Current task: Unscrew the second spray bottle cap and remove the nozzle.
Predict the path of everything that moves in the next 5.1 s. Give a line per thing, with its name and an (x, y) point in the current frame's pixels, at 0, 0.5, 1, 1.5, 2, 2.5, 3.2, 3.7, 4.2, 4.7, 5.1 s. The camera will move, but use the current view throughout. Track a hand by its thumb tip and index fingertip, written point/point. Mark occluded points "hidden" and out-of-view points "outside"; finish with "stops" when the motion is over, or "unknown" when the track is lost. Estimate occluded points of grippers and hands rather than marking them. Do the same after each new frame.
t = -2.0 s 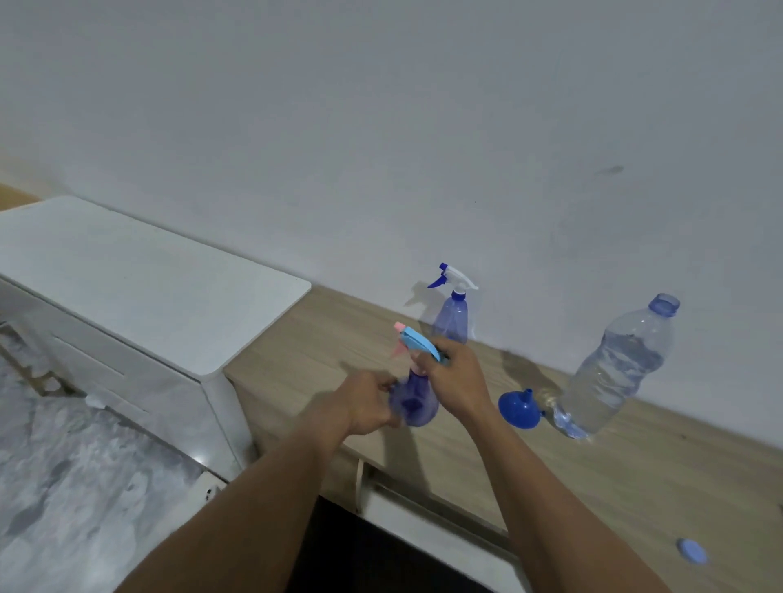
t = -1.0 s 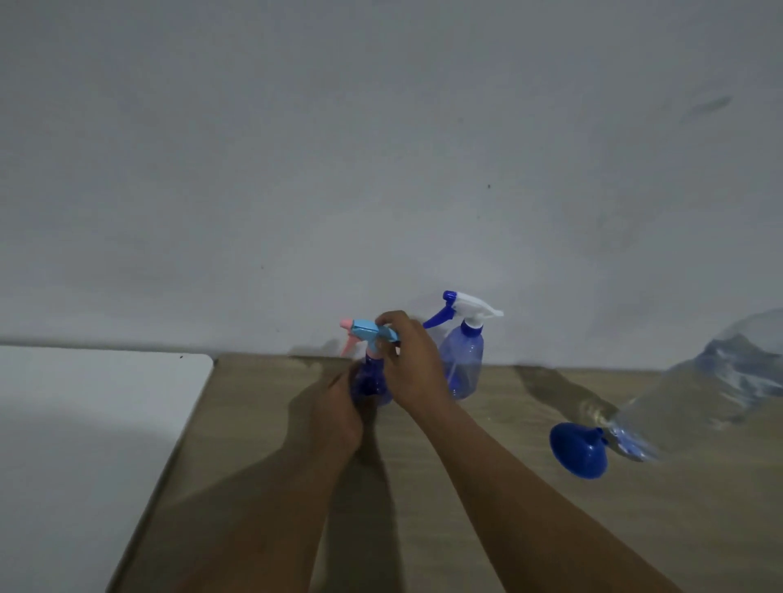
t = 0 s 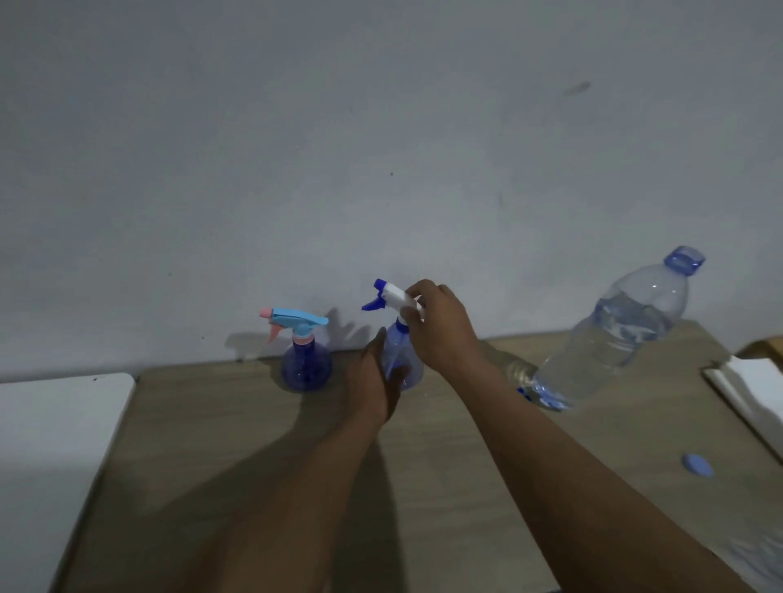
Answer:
tall translucent blue spray bottle: (401, 357) (468, 413) (553, 479) (536, 464) (531, 464) (526, 464) (526, 465) (525, 467) (529, 471) (527, 465) (534, 463)
white and blue spray nozzle with tube: (395, 297) (501, 362) (618, 448) (621, 438) (647, 448) (663, 450) (711, 468) (722, 471) (779, 492) outside hidden
left hand: (286, 354)/(262, 340) (483, 427)/(460, 388) (580, 503)/(583, 448) (575, 494)/(564, 448) (572, 491)/(562, 456) (577, 487)/(565, 447) (573, 492)/(561, 445) (572, 492)/(557, 445) (586, 490)/(558, 447) (577, 492)/(545, 457) (589, 490)/(539, 437)
right hand: (407, 307)/(408, 295) (507, 365)/(504, 360) (596, 461)/(597, 433) (584, 444)/(583, 412) (580, 447)/(584, 415) (574, 452)/(575, 428) (587, 454)/(577, 425) (576, 452)/(582, 426) (591, 458)/(600, 394) (605, 436)/(600, 395) (725, 359)/(742, 309)

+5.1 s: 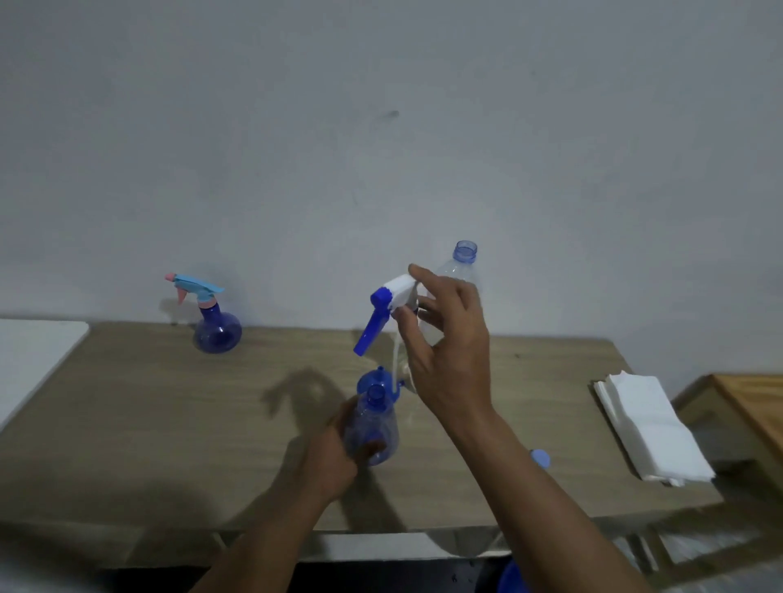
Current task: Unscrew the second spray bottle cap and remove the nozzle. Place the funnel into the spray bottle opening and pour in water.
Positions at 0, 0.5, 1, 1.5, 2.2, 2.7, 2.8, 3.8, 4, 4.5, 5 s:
tall translucent blue spray bottle: (372, 427) (361, 425) (360, 425) (349, 424) (337, 424) (357, 426) (356, 426) (355, 436) (354, 434) (355, 425) (363, 425)
white and blue spray nozzle with tube: (395, 295) (433, 364) (417, 428) (419, 429) stops
blue plastic funnel: (380, 381) (380, 381) (380, 381) (378, 387) (366, 364) (374, 364) (368, 372) (357, 381) (357, 379) stops
large clear water bottle: (458, 281) (458, 281) (458, 281) (458, 281) (458, 281) (458, 281) (458, 281) (458, 281) (458, 281) (458, 281) (449, 318)
left hand: (382, 440)/(361, 396) (371, 445)/(358, 403) (369, 447)/(358, 406) (362, 444)/(344, 400) (347, 442)/(329, 401) (366, 446)/(353, 407) (366, 445)/(351, 405) (366, 442)/(352, 404) (363, 441)/(351, 399) (378, 421)/(310, 365) (380, 397)/(340, 351)
right hand: (404, 308)/(413, 269) (445, 372)/(448, 345) (433, 436)/(433, 411) (394, 405)/(391, 383) (357, 371)/(373, 343) (376, 355)/(382, 332) (370, 367)/(386, 341) (345, 415)/(376, 348) (345, 408)/(373, 347) (423, 331)/(472, 302) (426, 310)/(480, 267)

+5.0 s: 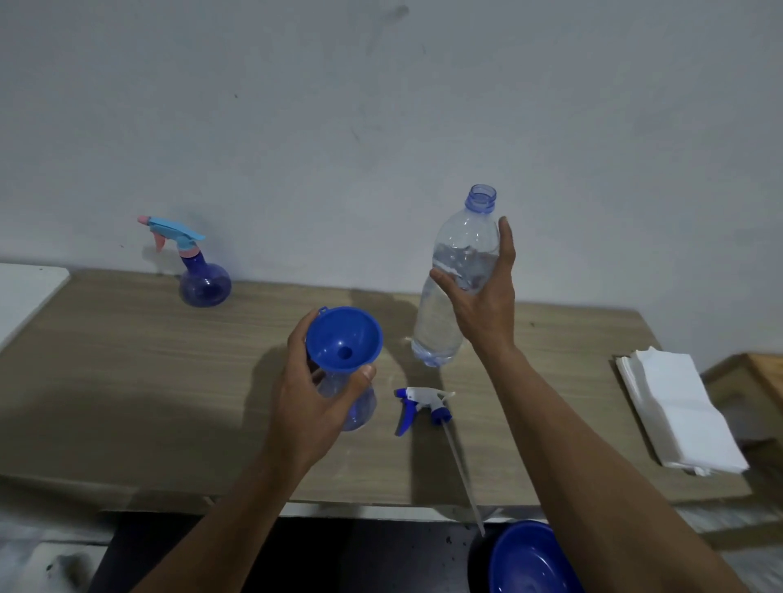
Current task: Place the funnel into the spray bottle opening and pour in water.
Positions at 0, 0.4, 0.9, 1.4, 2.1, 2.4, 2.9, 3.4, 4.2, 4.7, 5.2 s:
large clear water bottle: (458, 278) (474, 273) (485, 326) (471, 372) (504, 386) (509, 389) (521, 387) (528, 384) (521, 372) (459, 315) (432, 287)
right hand: (432, 268)/(499, 219) (455, 260)/(515, 197) (452, 307)/(447, 200) (425, 357)/(399, 261) (446, 370)/(398, 288) (446, 374)/(396, 298) (453, 370)/(396, 299) (460, 366)/(401, 300) (461, 361)/(404, 299) (436, 312)/(436, 226) (417, 278)/(467, 214)

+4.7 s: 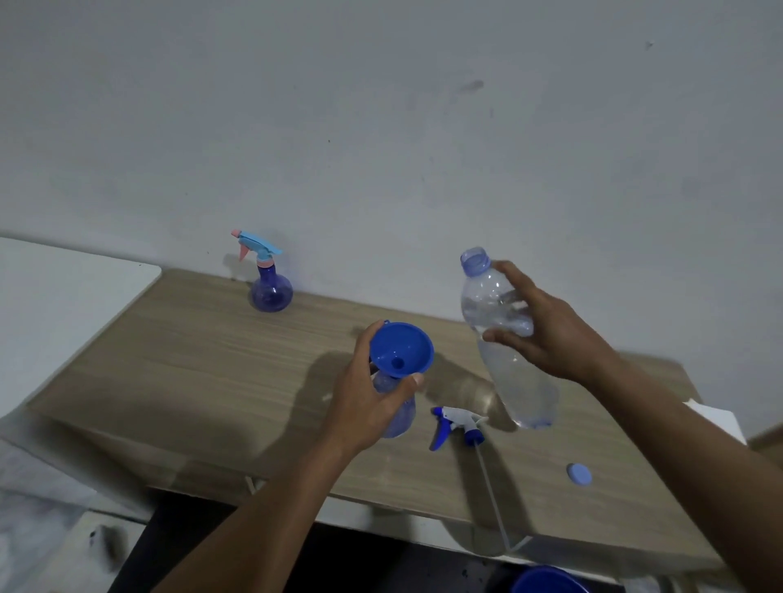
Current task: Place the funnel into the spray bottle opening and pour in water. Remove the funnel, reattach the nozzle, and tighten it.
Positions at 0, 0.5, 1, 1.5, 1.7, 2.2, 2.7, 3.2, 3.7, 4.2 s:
tall translucent blue spray bottle: (394, 403) (396, 402) (397, 403) (395, 409) (393, 404) (391, 406) (369, 399) (361, 401) (362, 402) (368, 406)
blue plastic funnel: (400, 350) (401, 351) (401, 351) (393, 350) (400, 348) (394, 352) (403, 332) (398, 375) (400, 383) (400, 383)
large clear water bottle: (507, 340) (481, 315) (488, 310) stops
left hand: (418, 377)/(390, 324) (416, 377)/(387, 324) (426, 378)/(383, 317) (401, 407)/(400, 388) (398, 408)/(392, 380) (409, 405)/(393, 378) (380, 408)/(370, 374) (371, 412)/(360, 374) (372, 413)/(362, 377) (374, 421)/(371, 385)
right hand: (484, 337)/(491, 262) (467, 305)/(518, 253) (483, 317)/(549, 267) (376, 383)/(397, 311) (386, 386)/(394, 316) (386, 382)/(379, 323) (392, 356)/(400, 316) (387, 394)/(401, 367) (433, 420)/(426, 394) (455, 447)/(456, 421)

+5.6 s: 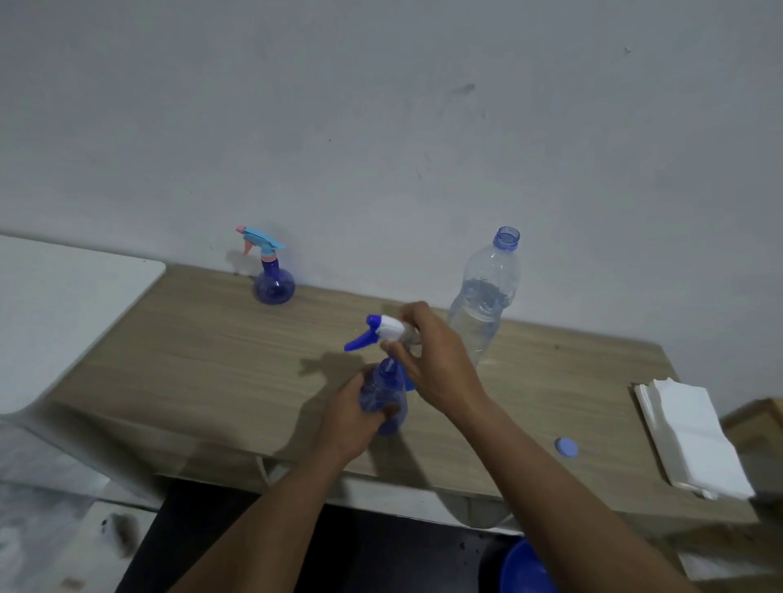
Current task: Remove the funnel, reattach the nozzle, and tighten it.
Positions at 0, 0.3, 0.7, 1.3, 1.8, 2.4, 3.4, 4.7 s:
tall translucent blue spray bottle: (385, 396) (381, 395) (377, 392) (379, 393) (377, 392) (373, 394) (381, 403) (423, 523)
white and blue spray nozzle with tube: (389, 329) (377, 343) (372, 339) (394, 342) (394, 342) (396, 345) (404, 349) (347, 415)
left hand: (394, 413)/(387, 377) (394, 409)/(386, 377) (393, 407)/(389, 372) (388, 410)/(387, 381) (391, 410)/(389, 373) (383, 413)/(381, 376) (382, 411)/(389, 396) (245, 426)/(209, 401)
right hand: (386, 341)/(397, 323) (392, 358)/(385, 339) (391, 368)/(389, 357) (377, 368)/(396, 359) (388, 368)/(392, 363) (379, 366)/(397, 365) (379, 370)/(419, 335) (345, 440)/(355, 443)

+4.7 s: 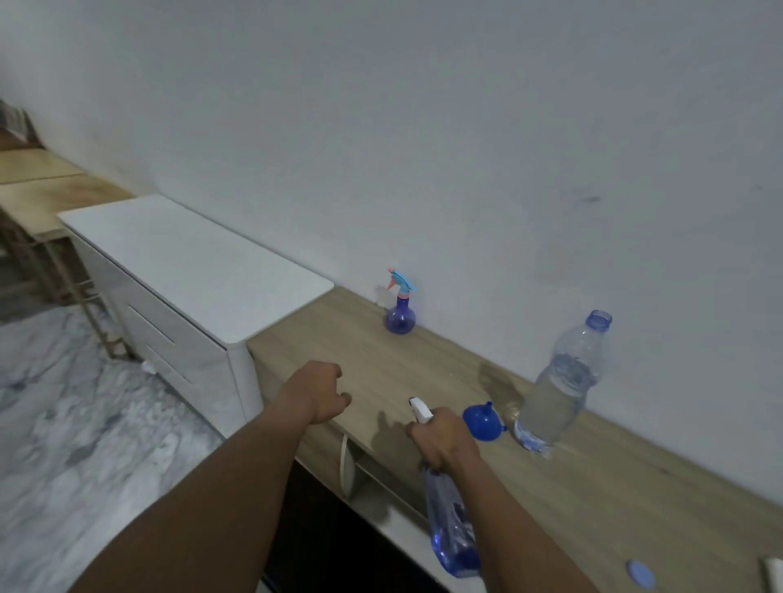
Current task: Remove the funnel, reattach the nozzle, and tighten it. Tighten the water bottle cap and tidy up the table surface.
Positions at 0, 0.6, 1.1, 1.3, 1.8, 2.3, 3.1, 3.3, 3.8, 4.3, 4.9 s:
tall translucent blue spray bottle: (451, 520) (463, 521) (469, 520) (462, 504) (417, 400) (420, 342) (441, 326) stops
white and blue spray nozzle with tube: (421, 410) (424, 412) (426, 414) (428, 399) (421, 336) (427, 296) (445, 286) stops
small light blue bottle cap: (641, 572) (641, 572) (641, 572) (641, 572) (641, 572) (641, 572) (641, 572) (641, 572) (641, 572) (644, 535) (648, 487)
left hand: (352, 390)/(336, 368) (350, 391)/(334, 368) (347, 395)/(330, 371) (355, 405)/(339, 379) (414, 422)/(414, 390) (417, 348)/(416, 327) (437, 332)/(435, 312) (431, 333)/(430, 320) (462, 345)/(468, 328) (577, 393)/(560, 338) (593, 400)/(561, 345)
right hand: (413, 430)/(419, 438) (408, 430)/(420, 439) (411, 432)/(423, 436) (418, 399)/(429, 410) (420, 348)/(418, 353) (433, 308)/(431, 292) (452, 296)/(454, 283) (448, 300)/(464, 284) (479, 373)/(504, 365) (593, 521)/(624, 512) (638, 483)/(641, 488)

